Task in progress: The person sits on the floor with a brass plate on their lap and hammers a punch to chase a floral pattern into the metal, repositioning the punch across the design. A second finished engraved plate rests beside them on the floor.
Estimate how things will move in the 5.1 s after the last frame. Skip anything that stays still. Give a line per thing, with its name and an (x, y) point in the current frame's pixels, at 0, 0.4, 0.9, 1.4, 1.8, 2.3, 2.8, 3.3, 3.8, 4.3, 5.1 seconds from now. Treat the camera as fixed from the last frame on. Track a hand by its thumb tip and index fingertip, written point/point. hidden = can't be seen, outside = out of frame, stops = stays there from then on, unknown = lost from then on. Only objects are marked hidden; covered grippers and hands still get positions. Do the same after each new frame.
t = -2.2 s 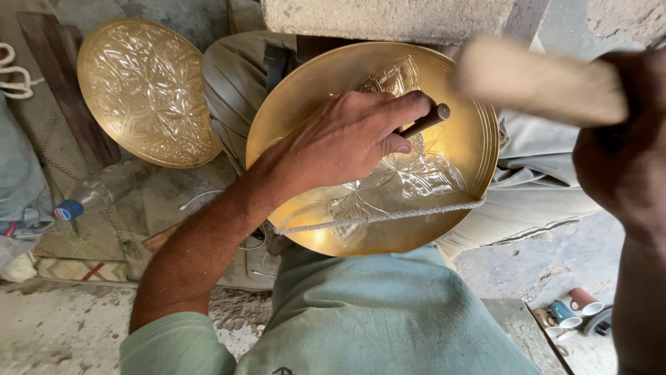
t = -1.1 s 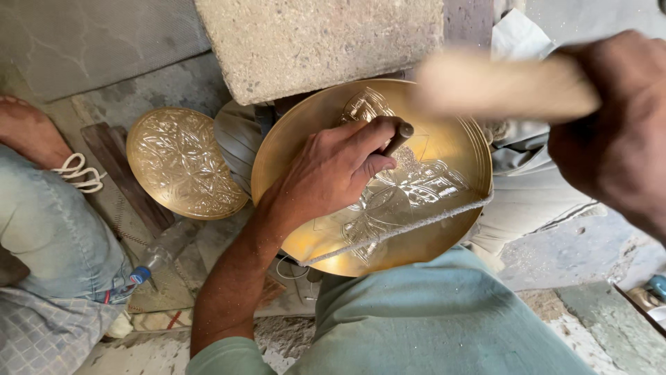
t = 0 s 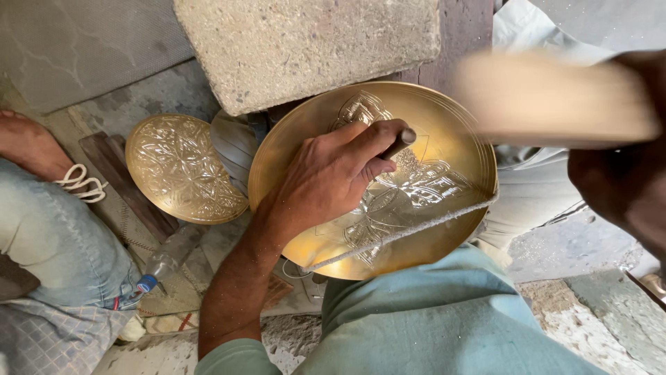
metal chasing punch: (391, 150) (393, 151) (400, 150) (399, 143) (400, 143) (209, 236) (292, 207) (350, 155) (353, 159) (382, 156) (393, 151)
flat wooden mallet stick: (583, 102) (630, 89) (529, 109) (572, 80) (544, 100) (593, 175) (592, 176) (637, 126) (484, 93) (571, 107) (547, 106)
left hand: (392, 167)/(402, 129) (392, 166)/(404, 129) (399, 167)/(409, 135) (398, 161)/(402, 124) (397, 160)/(404, 125) (232, 229)/(204, 223) (319, 217)/(290, 197) (372, 164)/(343, 141) (374, 168)/(345, 146) (393, 176)/(381, 146) (397, 171)/(389, 135)
right hand: (583, 130)/(571, 95) (578, 129)/(571, 95) (564, 125)/(562, 91) (558, 106)/(558, 68) (565, 128)/(574, 92) (546, 184)/(579, 168) (543, 183)/(585, 170) (564, 186)/(622, 131) (519, 101)/(476, 86) (564, 143)/(564, 101) (595, 132)/(578, 100)

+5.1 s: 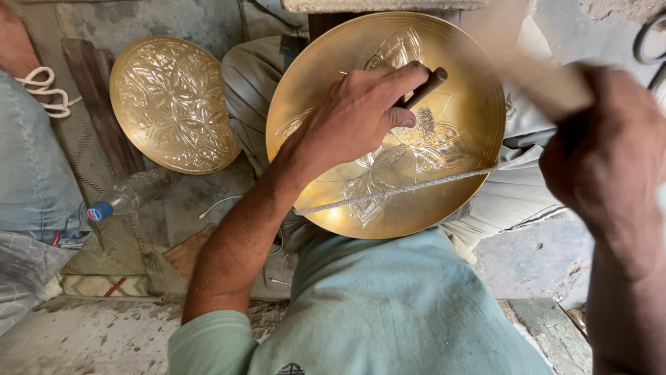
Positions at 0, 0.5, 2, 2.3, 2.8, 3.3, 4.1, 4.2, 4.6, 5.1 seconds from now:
metal chasing punch: (418, 96) (386, 91) (381, 94) (383, 89) (389, 94) (414, 96) (429, 100) (428, 98) (427, 103) (422, 100)
flat wooden mallet stick: (552, 89) (506, 43) outside (500, 32) (513, 64) (618, 84) (583, 98) (616, 89) (521, 109) (575, 86)
left hand: (416, 118)/(419, 77) (400, 108)/(384, 77) (396, 106)/(377, 79) (397, 106)/(378, 79) (400, 109)/(385, 74) (413, 123)/(415, 85) (427, 125)/(432, 87) (427, 124)/(429, 85) (420, 127)/(428, 96) (418, 125)/(424, 90)
right hand: (584, 118)/(579, 82) (580, 71)/(549, 21) (582, 36)/outside (573, 29)/outside (588, 78)/(562, 35) (555, 124)/(593, 70) (572, 144)/(601, 108) (556, 132)/(599, 81) (554, 138)/(556, 104) (559, 124)/(573, 89)

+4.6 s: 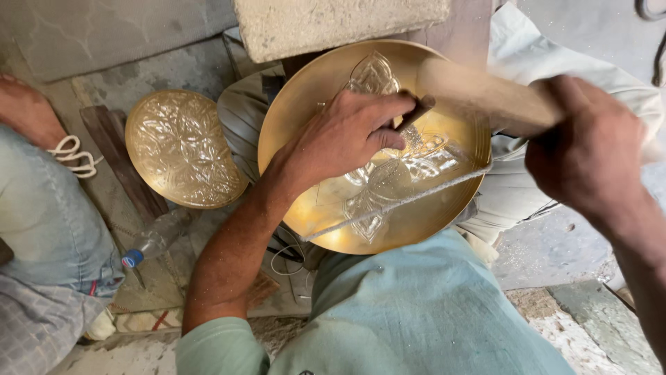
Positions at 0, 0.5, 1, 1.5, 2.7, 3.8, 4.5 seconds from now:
metal chasing punch: (409, 119) (403, 117) (402, 117) (398, 117) (390, 113) stops
flat wooden mallet stick: (510, 104) (561, 74) (585, 81) (580, 70) (543, 58) (519, 63) (542, 55)
left hand: (406, 142)/(408, 112) (404, 142)/(404, 107) (402, 139)/(396, 109) (401, 141)/(397, 108) (399, 134)/(386, 105) (397, 131)/(389, 100) (395, 130)/(387, 95)
right hand: (550, 128)/(545, 95) (551, 115)/(559, 78) (529, 126)/(556, 77) (532, 117)/(559, 74) (553, 92)/(554, 43) (539, 94)/(532, 47) (542, 84)/(527, 62)

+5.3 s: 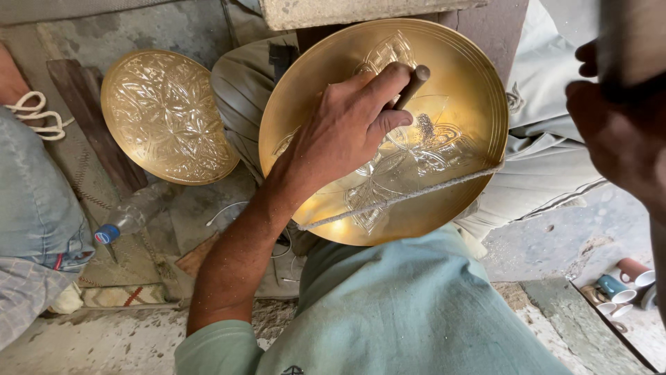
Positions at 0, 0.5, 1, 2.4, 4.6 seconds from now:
metal chasing punch: (404, 97) (402, 93) (402, 85) (401, 82) (378, 81)
flat wooden mallet stick: (633, 52) (640, 21) (561, 42) (576, 15) hidden
left hand: (410, 121)/(403, 81) (411, 119)/(401, 80) (410, 111)/(397, 69) (410, 112)/(395, 73) (394, 103)/(375, 75)
right hand: (582, 77)/(574, 52) (583, 76)/(591, 34) (626, 68)/(624, 33) (636, 39)/(623, 38) unknown

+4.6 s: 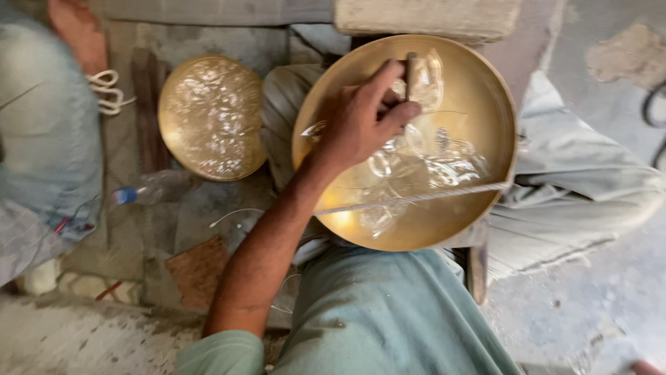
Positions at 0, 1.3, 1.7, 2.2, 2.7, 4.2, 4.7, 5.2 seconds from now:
metal chasing punch: (409, 85) (444, 153) (447, 142) (444, 152) (439, 146) (429, 147) (421, 149) (415, 150)
flat wooden mallet stick: hidden (548, 201) (596, 189) (538, 195) (606, 171) (560, 169) (551, 167) (550, 156)
left hand: (420, 105)/(407, 81) (436, 160)/(454, 144) (440, 153)/(453, 134) (435, 158)/(454, 144) (425, 152)/(442, 139) (408, 150)/(438, 138) (402, 153)/(429, 140) (400, 155)/(425, 138)

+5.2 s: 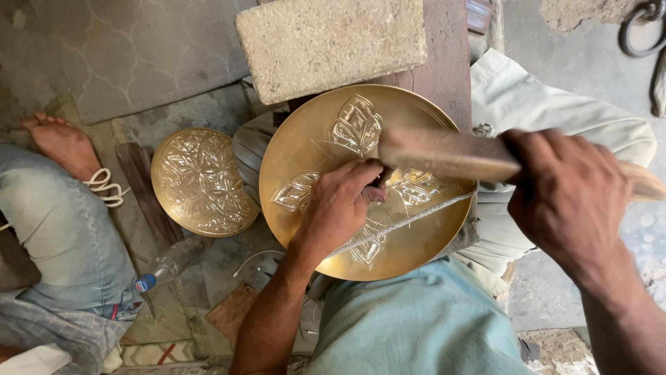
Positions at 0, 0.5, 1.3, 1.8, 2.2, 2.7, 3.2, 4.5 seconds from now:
metal chasing punch: (380, 180) (381, 177) (372, 181) (369, 187) (287, 195) (250, 232) (396, 163) (409, 170)
flat wooden mallet stick: (505, 159) (498, 145) (487, 147) (488, 160) (593, 140) (616, 191) (604, 191) (552, 165)
left hand: (368, 188)/(385, 168) (376, 187)/(382, 166) (367, 191)/(372, 172) (369, 194)/(369, 164) (307, 196)/(298, 195) (270, 230)/(255, 222) (400, 182)/(405, 143) (403, 185)/(408, 164)
right hand: (536, 166)/(523, 129) (533, 160)/(532, 129) (514, 150)/(498, 128) (508, 162)/(494, 132) (561, 184)/(590, 161) (571, 189)/(587, 178) (560, 194)/(579, 185) (530, 204)/(548, 175)

